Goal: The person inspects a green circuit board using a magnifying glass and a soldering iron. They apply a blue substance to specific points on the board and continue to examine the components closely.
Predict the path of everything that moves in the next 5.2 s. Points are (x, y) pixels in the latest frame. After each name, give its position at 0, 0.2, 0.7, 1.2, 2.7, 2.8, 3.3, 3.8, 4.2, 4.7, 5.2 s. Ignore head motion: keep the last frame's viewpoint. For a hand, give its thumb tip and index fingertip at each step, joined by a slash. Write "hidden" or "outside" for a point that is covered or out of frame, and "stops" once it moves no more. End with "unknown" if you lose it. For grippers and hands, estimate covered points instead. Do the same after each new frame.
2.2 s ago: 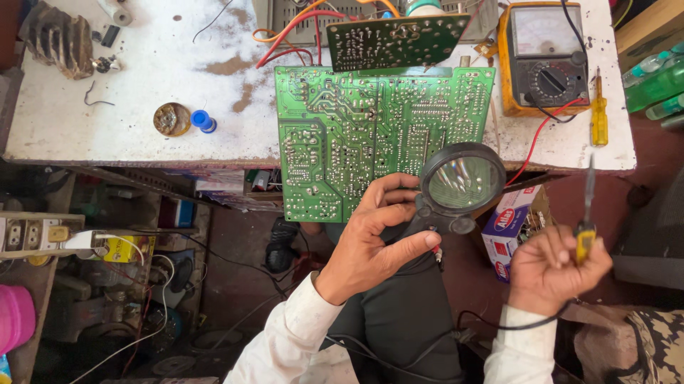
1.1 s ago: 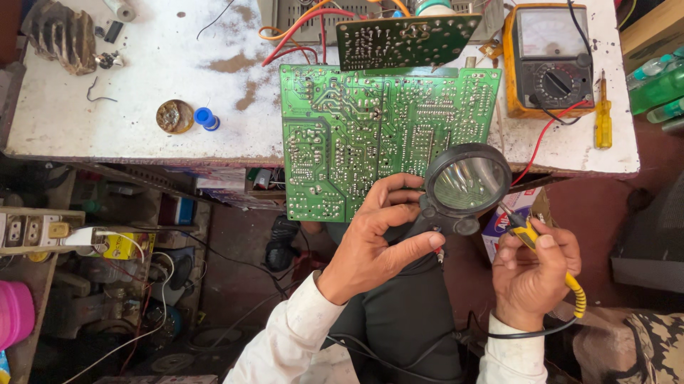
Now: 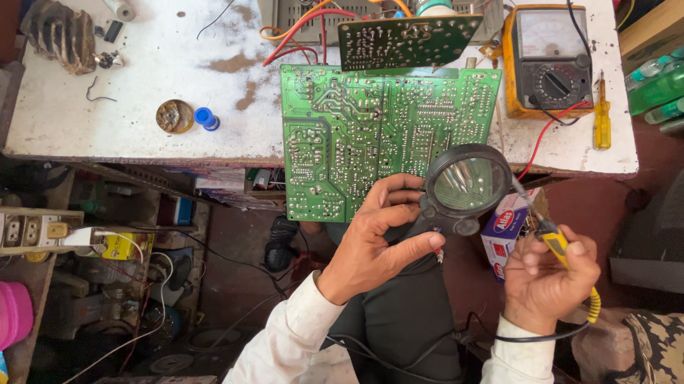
yellow-handled soldering iron: (553, 238) (551, 240) (526, 235) (525, 238) (523, 239) (523, 239) (523, 243) (522, 243) (521, 243) (523, 244) (550, 243)
right hand: (578, 247)/(561, 245) (573, 246)/(560, 244) (545, 238)/(533, 235) (542, 242)/(533, 237) (542, 243)/(531, 241) (541, 244)/(531, 242) (542, 245)/(536, 246) (539, 249)/(532, 246) (538, 247)/(530, 242) (541, 250)/(533, 245) (569, 253)/(558, 254)

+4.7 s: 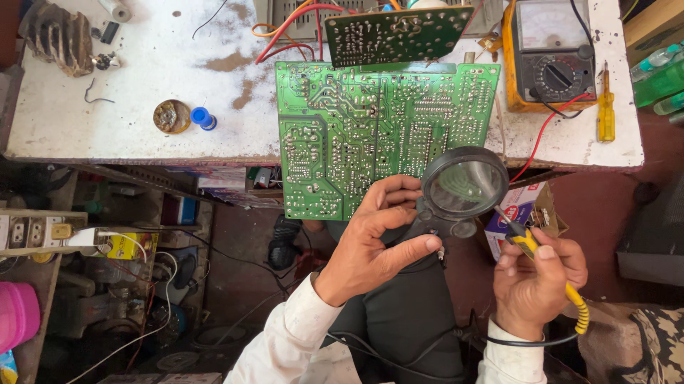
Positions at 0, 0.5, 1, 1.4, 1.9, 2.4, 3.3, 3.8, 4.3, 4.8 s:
yellow-handled soldering iron: (526, 242) (553, 241) (525, 243) (542, 244) (577, 230) (519, 239) (520, 241) (538, 245) (573, 234) (518, 237)
right hand: (544, 248)/(536, 243) (574, 251)/(562, 252) (545, 248)/(536, 244) (566, 253)/(555, 249) (593, 235)/(576, 236) (539, 246)/(530, 239) (538, 248)/(529, 241) (560, 255)/(554, 249) (593, 246)/(579, 238) (537, 244)/(529, 236)

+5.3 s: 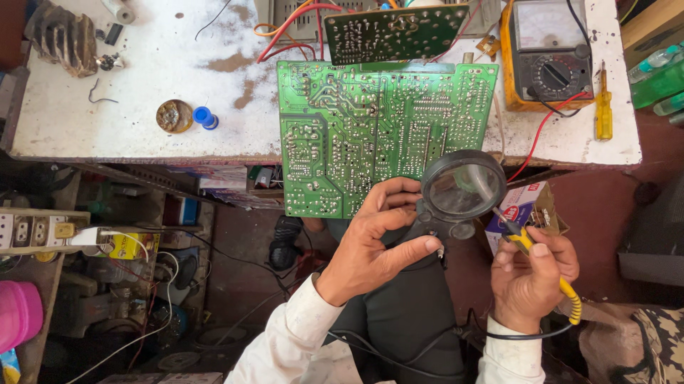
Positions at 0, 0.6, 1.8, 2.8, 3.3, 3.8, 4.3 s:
yellow-handled soldering iron: (520, 239) (518, 238) (532, 246) (518, 245) (518, 245) (514, 244) (574, 221)
right hand: (539, 245)/(532, 239) (537, 245)/(530, 238) (553, 256)/(543, 249) (539, 255)/(531, 246) (536, 253)/(527, 245) (532, 252)/(525, 244) (595, 225)/(580, 225)

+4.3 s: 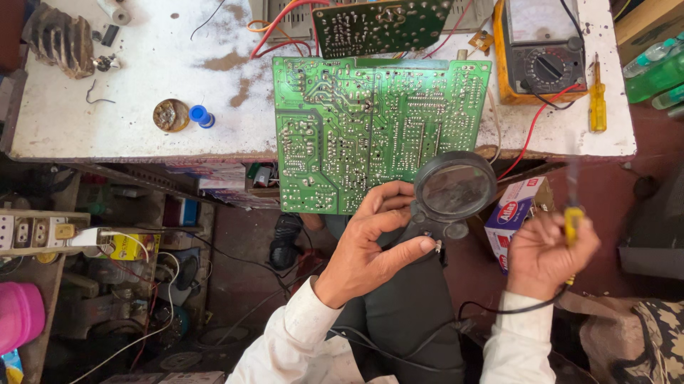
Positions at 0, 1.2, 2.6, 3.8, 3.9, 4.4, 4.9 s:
yellow-handled soldering iron: (572, 219) (514, 239) (519, 242) (543, 242) (561, 234) (542, 242) (513, 239)
right hand: (592, 223)/(577, 223) (530, 247)/(522, 240) (537, 248)/(530, 242) (565, 251)/(559, 241) (584, 242)/(574, 234) (565, 247)/(553, 240) (529, 243)/(522, 239)

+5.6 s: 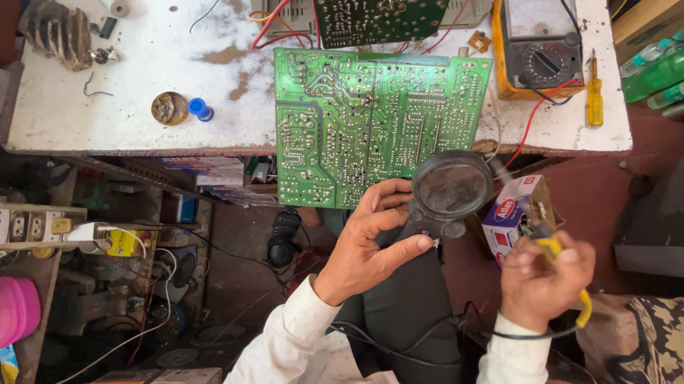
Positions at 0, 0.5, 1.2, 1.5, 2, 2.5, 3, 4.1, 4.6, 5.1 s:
yellow-handled soldering iron: (547, 243) (538, 235) (510, 236) (511, 237) (510, 238) (507, 237) (570, 210) (506, 241) (522, 240) (507, 236)
right hand: (569, 254)/(560, 245) (559, 240)/(550, 233) (530, 241)/(522, 237) (531, 244)/(522, 238) (528, 242)/(520, 237) (526, 243)/(516, 237) (590, 217)/(572, 218) (523, 248)/(515, 240) (543, 246)/(534, 240) (525, 242)/(517, 234)

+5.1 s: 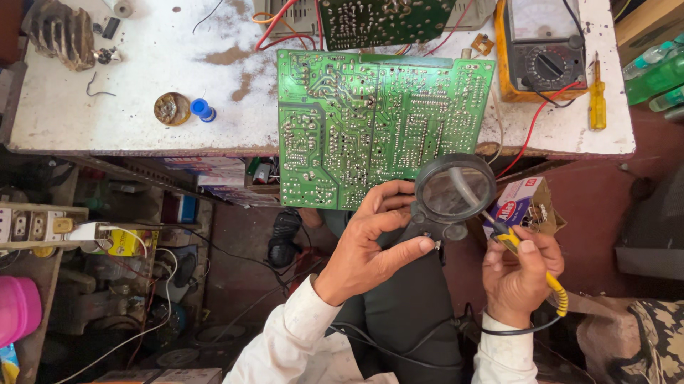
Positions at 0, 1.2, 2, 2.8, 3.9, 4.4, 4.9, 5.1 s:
yellow-handled soldering iron: (510, 239) (529, 247) (508, 244) (511, 243) (508, 245) (502, 242) stops
right hand: (528, 245)/(520, 237) (552, 251)/(543, 246) (526, 249)/(514, 242) (531, 248)/(521, 243) (528, 252)/(517, 245) (520, 248)/(511, 240) stops

